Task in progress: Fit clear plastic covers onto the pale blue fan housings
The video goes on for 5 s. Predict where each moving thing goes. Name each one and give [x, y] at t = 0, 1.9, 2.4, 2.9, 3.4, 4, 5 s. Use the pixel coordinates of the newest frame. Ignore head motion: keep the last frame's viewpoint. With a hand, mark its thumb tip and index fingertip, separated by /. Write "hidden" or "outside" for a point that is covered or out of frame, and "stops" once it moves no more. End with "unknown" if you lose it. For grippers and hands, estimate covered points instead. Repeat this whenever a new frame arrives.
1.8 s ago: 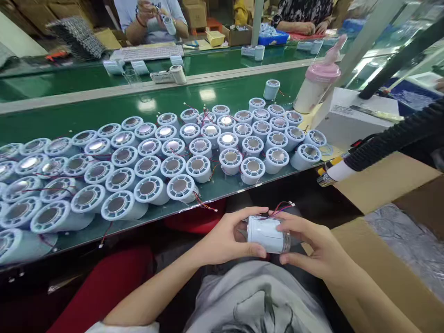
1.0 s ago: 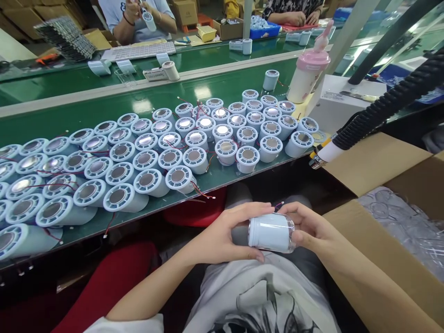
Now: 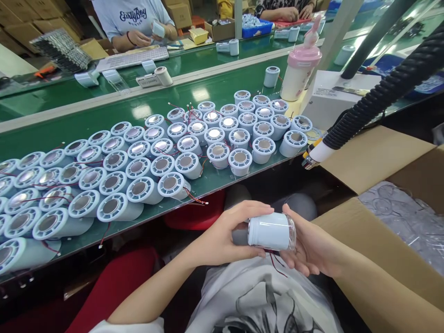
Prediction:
pale blue fan housing: [268, 231] hidden [235, 78] stops
clear plastic cover: [284, 233] hidden [236, 81] stops
pale blue fan housing: [240, 161] [240, 161] [238, 159] [265, 211] [270, 232] [283, 225] [282, 228]
clear plastic cover: hidden hidden hidden [354, 222] [303, 210] [300, 227] [303, 228]
left hand: [265, 263]/[275, 214] [232, 19]/[226, 23] [121, 182]/[167, 179] [194, 191]/[219, 193] [252, 201]/[259, 204] [296, 252]/[299, 207] [291, 260]/[296, 204]

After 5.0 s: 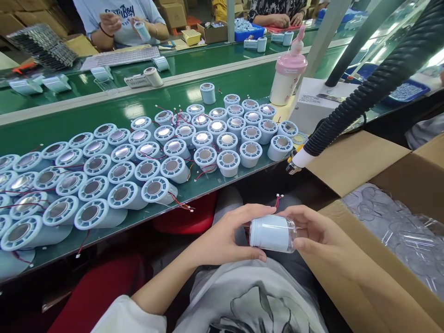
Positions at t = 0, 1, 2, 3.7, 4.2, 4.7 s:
pale blue fan housing: [269, 233] [268, 231] [270, 201] [192, 82] [180, 82] [180, 82]
clear plastic cover: [284, 235] [285, 234] [287, 204] [193, 86] [178, 85] [178, 85]
pale blue fan housing: [159, 191] [159, 191] [159, 191] [159, 191] [158, 204] [197, 222]
left hand: [272, 267]/[278, 211] [266, 262]/[276, 211] [270, 220]/[277, 186] [203, 79]/[197, 75] [99, 233]/[111, 218] [182, 202]/[196, 210]
right hand: [290, 240]/[280, 220] [280, 207]/[269, 234] [279, 190]/[263, 203] unknown

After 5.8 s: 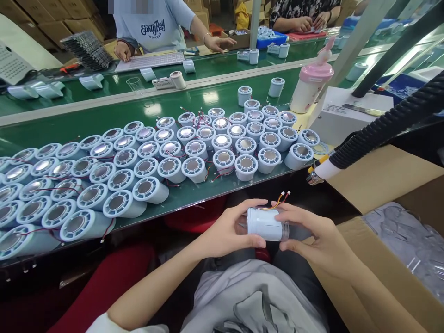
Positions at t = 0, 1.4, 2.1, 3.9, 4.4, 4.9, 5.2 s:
pale blue fan housing: [264, 225] [268, 236] [266, 229] hidden [219, 85] stops
clear plastic cover: [280, 228] [284, 238] [281, 231] hidden [219, 90] stops
pale blue fan housing: [194, 168] [194, 168] [194, 168] [194, 168] [191, 172] [213, 225] [228, 245]
clear plastic cover: hidden hidden hidden hidden hidden [262, 229] [250, 217]
left hand: [268, 247]/[268, 204] [265, 271]/[277, 216] [268, 252]/[268, 209] unknown
right hand: [281, 242]/[275, 221] [285, 209]/[274, 229] [280, 249]/[277, 221] unknown

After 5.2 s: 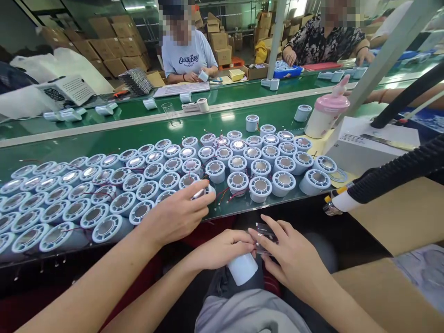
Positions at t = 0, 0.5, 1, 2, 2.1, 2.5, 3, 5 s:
pale blue fan housing: [242, 266] [259, 245] [271, 248] [281, 256] [281, 255] [282, 256] [283, 257] [249, 116]
clear plastic cover: [264, 240] [279, 250] [287, 253] [297, 260] [296, 259] [298, 261] [300, 262] [249, 120]
left hand: [205, 215]/[204, 222] [273, 277]/[269, 232] [272, 271]/[273, 228] [277, 293]/[287, 234] [276, 293]/[286, 234] [273, 293]/[288, 235] [280, 290]/[292, 245] [239, 185]/[234, 179]
right hand: [270, 251]/[252, 234] [279, 246]/[278, 258] [287, 269]/[280, 246] [301, 256]/[290, 242] [301, 253]/[290, 242] [298, 236]/[288, 250] [293, 235]/[292, 283] unknown

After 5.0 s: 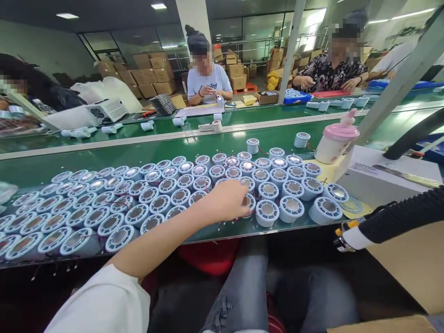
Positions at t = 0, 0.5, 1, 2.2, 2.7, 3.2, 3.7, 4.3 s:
pale blue fan housing: [246, 204] [239, 188] [276, 288] [294, 283] [295, 293] [300, 289] [336, 247] [315, 289]
clear plastic cover: hidden [412, 311] [320, 297] [311, 294] [315, 304] [320, 301] [344, 258] [333, 303]
left hand: [248, 206]/[243, 199] [246, 185]/[248, 180] [283, 254]/[283, 279] [296, 314]/[301, 264] outside/[306, 269] [294, 324]/[303, 255] [332, 241]/[333, 226] [306, 326]/[322, 270]

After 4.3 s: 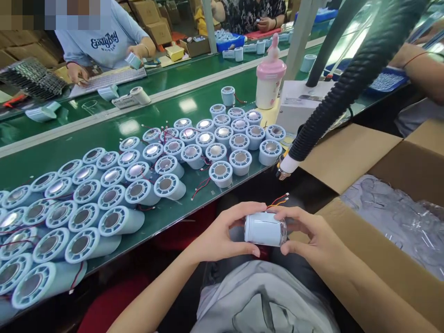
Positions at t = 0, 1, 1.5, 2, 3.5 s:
pale blue fan housing: [263, 228] [265, 241] [266, 228] [282, 191] [269, 184]
clear plastic cover: [278, 230] [281, 243] [281, 231] [289, 196] [277, 191]
left hand: [261, 260]/[267, 210] [260, 279]/[269, 219] [250, 255]/[253, 208] [273, 195]/[274, 177] [273, 183]/[272, 159]
right hand: [279, 247]/[275, 221] [279, 215]/[272, 233] [276, 208]/[263, 237] [280, 183]/[273, 198] [267, 180]/[265, 194]

